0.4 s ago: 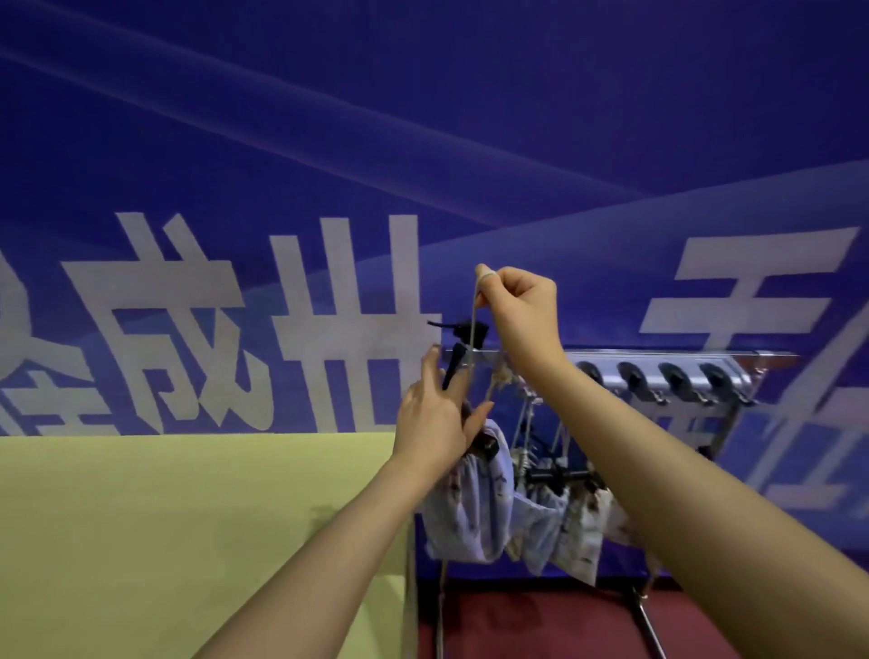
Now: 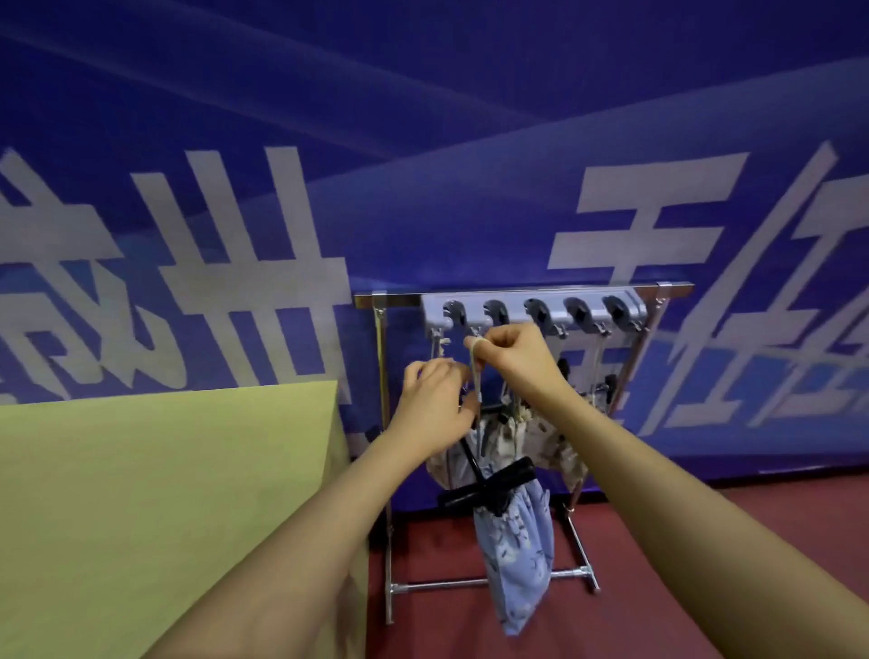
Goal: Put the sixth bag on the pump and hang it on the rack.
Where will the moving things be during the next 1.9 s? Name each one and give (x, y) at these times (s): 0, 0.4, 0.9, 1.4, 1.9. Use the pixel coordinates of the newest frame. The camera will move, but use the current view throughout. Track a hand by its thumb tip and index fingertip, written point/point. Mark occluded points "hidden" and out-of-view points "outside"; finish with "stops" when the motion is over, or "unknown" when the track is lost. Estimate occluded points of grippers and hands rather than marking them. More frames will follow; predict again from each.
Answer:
light blue drawstring bag with black pump: (513, 537) (544, 491) (648, 500) (716, 434) (653, 408)
left hand: (475, 391)/(474, 380) (549, 423)/(544, 440) (638, 412)/(646, 420) (663, 364)/(668, 377) (630, 342)/(632, 353)
right hand: (468, 334)/(482, 370) (553, 391)/(573, 414) (654, 400)/(685, 400) (677, 356)/(677, 361) (645, 335)/(643, 340)

